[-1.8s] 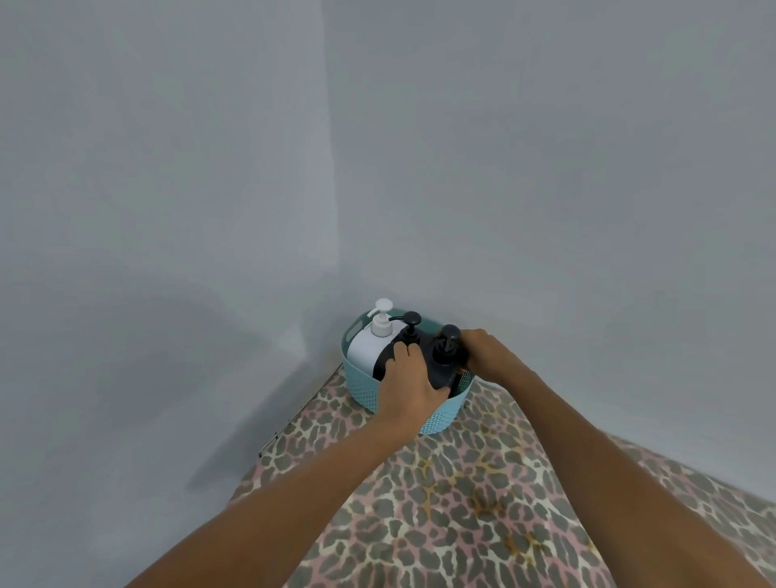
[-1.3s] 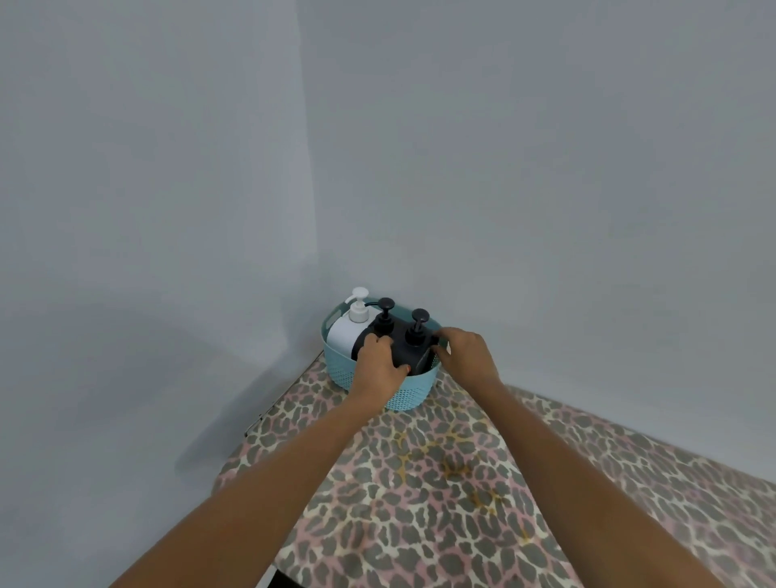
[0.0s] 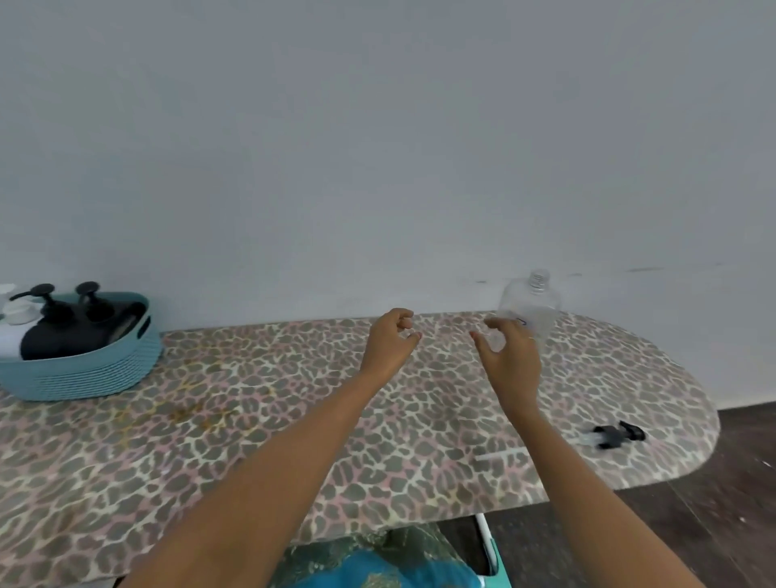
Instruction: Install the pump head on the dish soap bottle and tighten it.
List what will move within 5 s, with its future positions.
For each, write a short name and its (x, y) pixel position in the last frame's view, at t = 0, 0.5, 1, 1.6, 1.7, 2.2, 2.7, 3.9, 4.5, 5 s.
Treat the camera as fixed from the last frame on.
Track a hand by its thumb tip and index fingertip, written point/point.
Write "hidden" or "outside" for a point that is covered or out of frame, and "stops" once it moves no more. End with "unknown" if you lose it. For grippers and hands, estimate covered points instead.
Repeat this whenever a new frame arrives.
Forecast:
clear dish soap bottle: (529, 312) (521, 330) (501, 330) (376, 344) (359, 351) (344, 367) (341, 369) (338, 369) (345, 372) (345, 369)
black pump head with tube: (611, 436) (611, 436) (611, 436) (611, 436) (611, 436) (611, 436) (611, 436) (571, 369) (479, 151) (371, 238)
left hand: (419, 332)/(411, 314) (512, 332)/(499, 300) (491, 325)/(476, 304) (372, 351)/(361, 310) (359, 359)/(347, 316) (348, 376)/(336, 328) (344, 379)/(334, 331) stops
right hand: (472, 330)/(486, 324) (527, 337)/(564, 319) (501, 333)/(520, 313) (380, 353)/(389, 321) (363, 361)/(370, 330) (348, 374)/(356, 342) (497, 400)/(511, 391) (556, 365)/(570, 367) (459, 150)/(483, 142) (357, 253)/(374, 223)

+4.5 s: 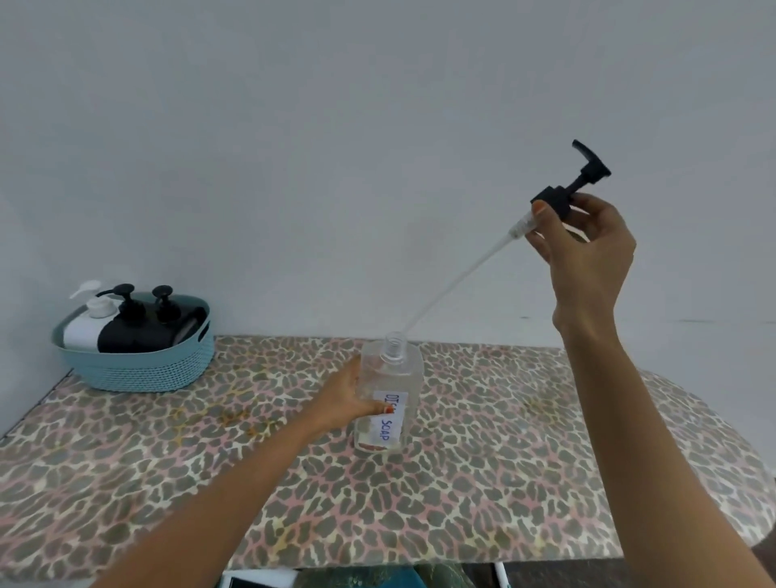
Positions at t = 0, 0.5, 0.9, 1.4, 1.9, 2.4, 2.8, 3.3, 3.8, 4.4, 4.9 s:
black pump head with tube: (554, 202) (436, 273) (409, 308) (398, 333) stops
right hand: (539, 202)/(560, 195) (424, 286)/(444, 260) (394, 325)/(411, 296) (383, 351)/(401, 324) (392, 348)/(392, 314) (373, 346)/(400, 317) (378, 351)/(397, 322) (392, 351)/(387, 319) (365, 341)/(394, 318) (367, 341)/(396, 318) (384, 353)/(384, 323)

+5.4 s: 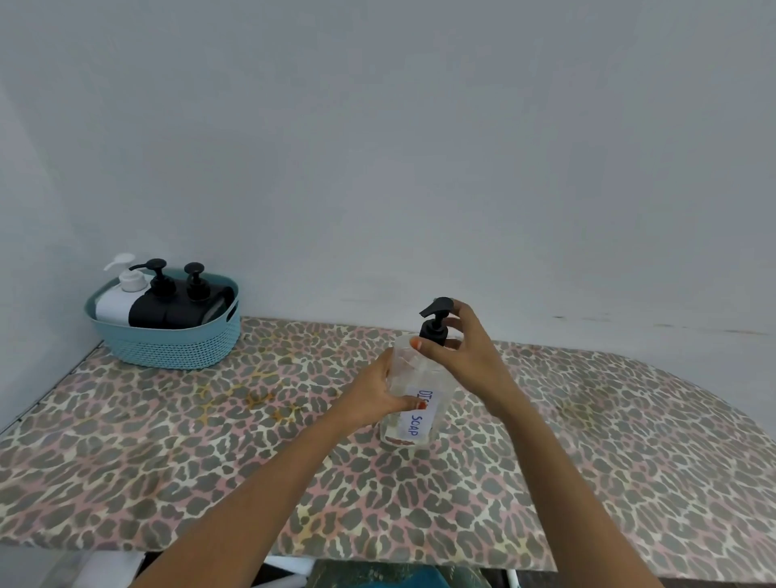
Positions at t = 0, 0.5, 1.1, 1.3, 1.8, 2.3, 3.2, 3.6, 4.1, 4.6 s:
clear dish soap bottle: (418, 392) (418, 394) (419, 393) (418, 393) (420, 393) (417, 393) (433, 376) (525, 335) (553, 330) (549, 328)
black pump head with tube: (434, 329) (435, 330) (436, 330) (436, 332) (436, 330) (435, 329) (440, 315) (538, 283) (568, 284) (567, 282)
left hand: (425, 401)/(415, 353) (427, 400)/(413, 352) (426, 401)/(415, 354) (427, 401)/(415, 352) (425, 400)/(413, 350) (427, 398)/(410, 348) (417, 422)/(409, 372) (505, 371)/(496, 330) (536, 358)/(525, 329) (517, 354)/(505, 323)
right hand: (412, 336)/(427, 306) (408, 335)/(436, 322) (420, 345)/(424, 318) (409, 336)/(437, 322) (423, 343)/(421, 315) (418, 338)/(424, 320) (430, 411)/(439, 381) (519, 364)/(531, 344) (548, 354)/(555, 334) (548, 359)/(568, 339)

